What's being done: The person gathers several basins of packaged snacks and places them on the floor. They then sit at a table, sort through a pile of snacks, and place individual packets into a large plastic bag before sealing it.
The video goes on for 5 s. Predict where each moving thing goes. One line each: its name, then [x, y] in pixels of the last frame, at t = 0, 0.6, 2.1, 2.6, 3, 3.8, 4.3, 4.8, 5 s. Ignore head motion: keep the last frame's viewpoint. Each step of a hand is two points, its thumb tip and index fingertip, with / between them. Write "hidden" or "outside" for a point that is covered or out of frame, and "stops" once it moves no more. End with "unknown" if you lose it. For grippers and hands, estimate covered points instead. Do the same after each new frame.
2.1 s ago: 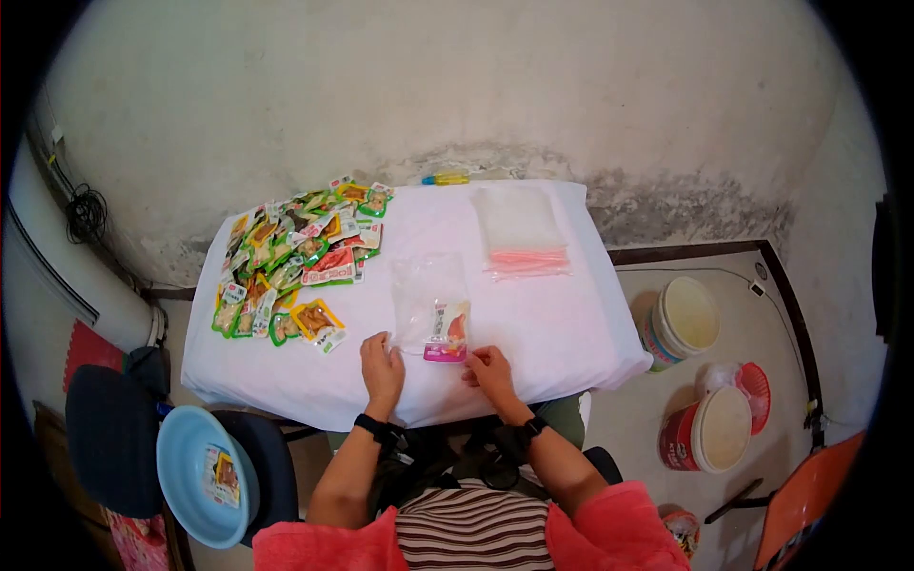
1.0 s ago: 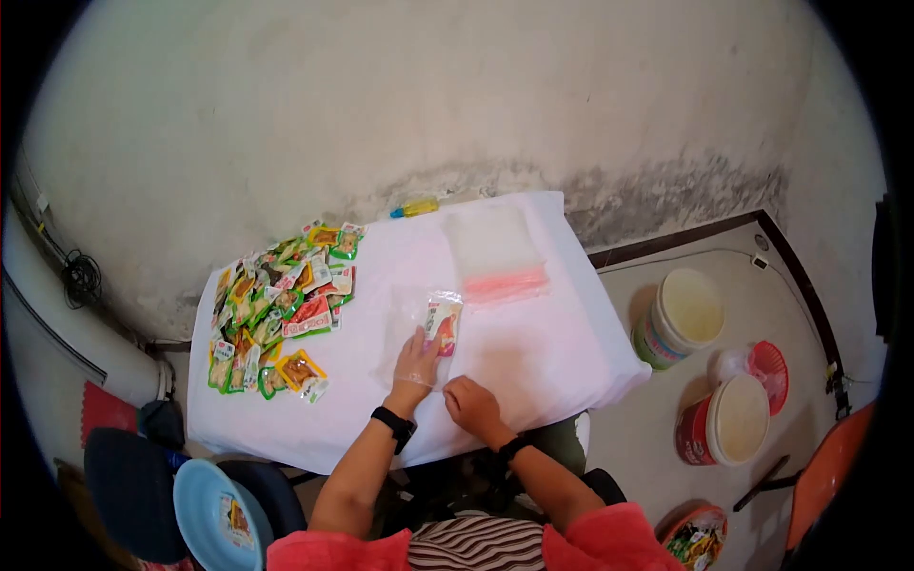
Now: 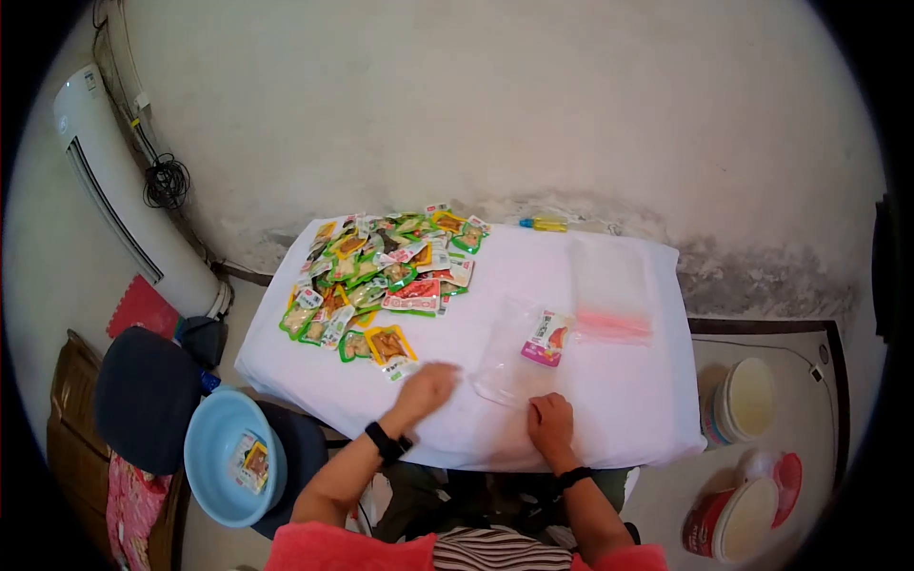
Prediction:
green-edged snack packet: [367, 294] hidden [434, 408] [498, 382] [496, 382] [498, 381] [501, 359] [504, 345] [505, 340]
left hand: [454, 380]/[455, 368] [408, 295]/[406, 265] [421, 411]/[423, 400] [488, 389]/[490, 380] [470, 384]/[461, 367] [475, 404]/[471, 398] stops
right hand: [532, 404]/[532, 401] [533, 406]/[533, 401] [534, 403]/[536, 399] [535, 404]/[535, 399] [532, 406]/[534, 400] [500, 414]/[498, 404] [484, 414]/[488, 391] [484, 399]/[493, 370] [485, 394]/[494, 364]

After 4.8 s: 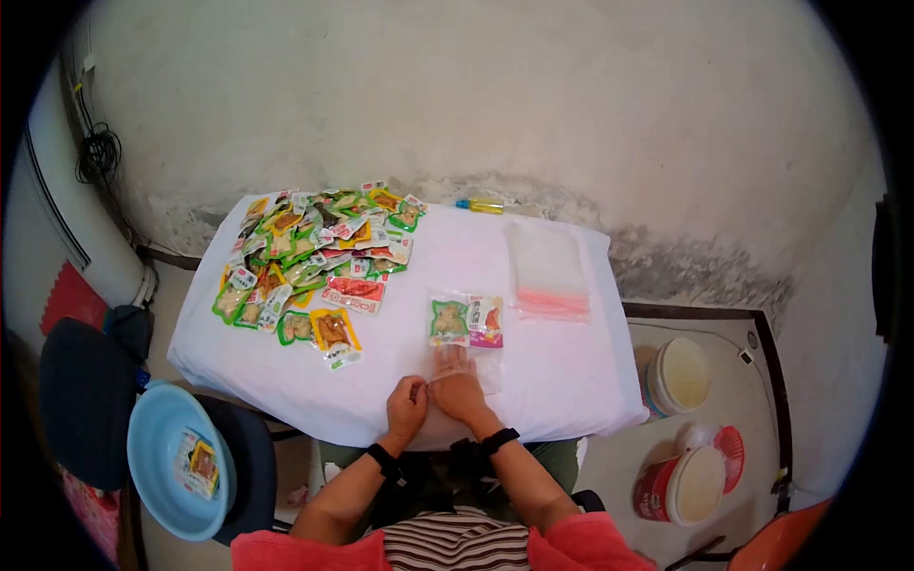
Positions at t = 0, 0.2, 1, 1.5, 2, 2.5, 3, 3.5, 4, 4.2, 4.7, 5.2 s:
left hand: [423, 382]/[421, 378] [423, 383]/[421, 379] [425, 383]/[421, 377] [424, 382]/[423, 377] [428, 385]/[424, 378] [427, 385]/[423, 374] [430, 383]/[426, 374] [424, 384]/[422, 378] [424, 385]/[422, 378] [424, 385]/[420, 377] [441, 382]/[434, 375] [466, 358]/[464, 332]

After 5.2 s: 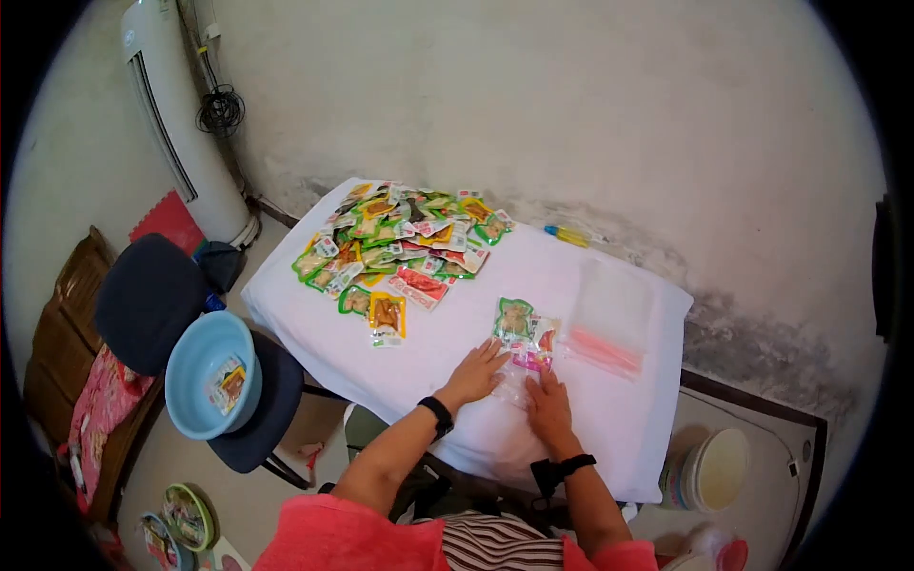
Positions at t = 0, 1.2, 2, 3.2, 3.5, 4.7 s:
yellow-edged snack packet: [387, 318] [407, 316] [529, 439] [536, 355] [535, 342] [537, 335]
left hand: [498, 377]/[505, 351] [413, 320]/[384, 305] [495, 402]/[496, 379] [504, 397]/[509, 390] [505, 401]/[513, 393] [412, 309]/[407, 298]
right hand: [528, 398]/[528, 378] [534, 422]/[538, 411] [539, 447]/[533, 439] [527, 399]/[537, 382] [530, 384]/[547, 363] [523, 415]/[524, 402]

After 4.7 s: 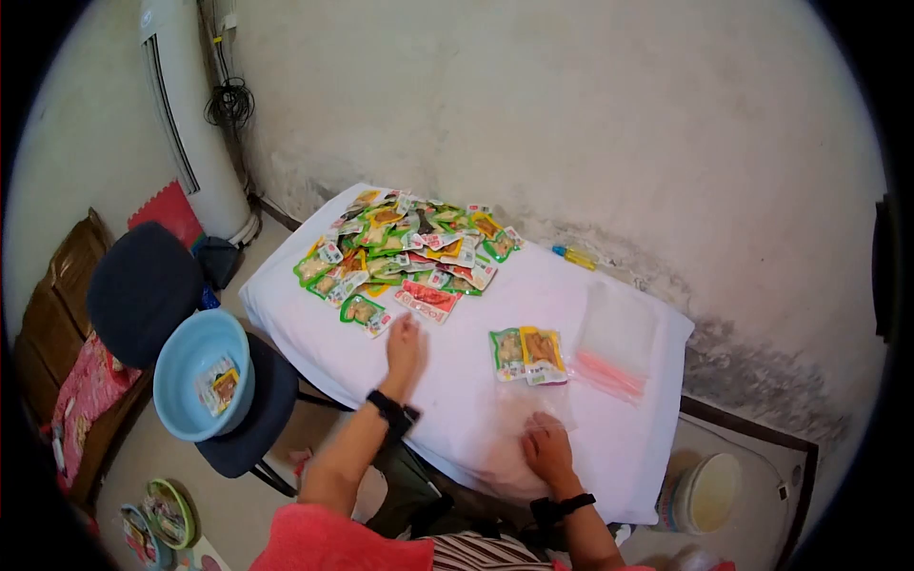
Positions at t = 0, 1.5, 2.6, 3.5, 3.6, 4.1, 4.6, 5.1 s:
clear zip bag: [531, 377] [534, 386] [539, 385] [529, 381] [531, 379] [530, 377] [534, 383] [562, 359]
yellow-edged snack packet: [541, 354] [541, 354] [541, 354] [541, 354] [541, 354] [541, 354] [551, 360] [571, 372]
light green packet of pale snacks: hidden [401, 355] [546, 456] [521, 379] [519, 368] [515, 357] [518, 360] [540, 369]
left hand: [418, 323]/[413, 311] [400, 376]/[382, 353] [517, 427]/[521, 420] [510, 429]/[514, 423] [509, 428]/[512, 422] [507, 428]/[508, 425] [501, 429]/[512, 414] [521, 316]/[522, 311]
right hand: [526, 435]/[528, 422] [533, 438]/[536, 434] [565, 462]/[559, 452] [537, 397]/[534, 397] [534, 389]/[532, 388] [525, 382]/[519, 387] [578, 429]/[577, 416] [623, 340]/[622, 336]

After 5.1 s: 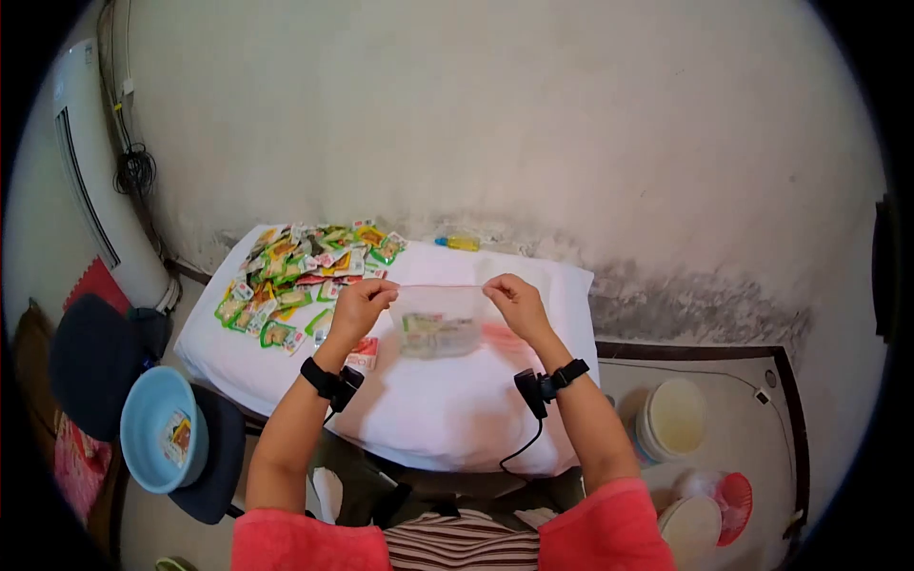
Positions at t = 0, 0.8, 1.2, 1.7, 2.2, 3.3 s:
clear zip bag: [440, 323] [456, 379] [455, 380] [456, 377] [456, 378] [452, 402]
yellow-edged snack packet: [460, 335] [479, 395] [480, 396] [481, 393] [483, 396] [472, 390]
light green packet of pale snacks: [423, 335] [437, 397] stops
left hand: [394, 295]/[394, 291] [402, 339]/[405, 340] [401, 340]/[403, 342] [400, 334]/[402, 339] [494, 344]/[490, 337] [409, 425]/[411, 425]
right hand: [490, 292]/[489, 290] [510, 341]/[507, 337] [510, 342]/[507, 342] [508, 341]/[506, 342] [506, 342]/[505, 341] [500, 422]/[498, 423]

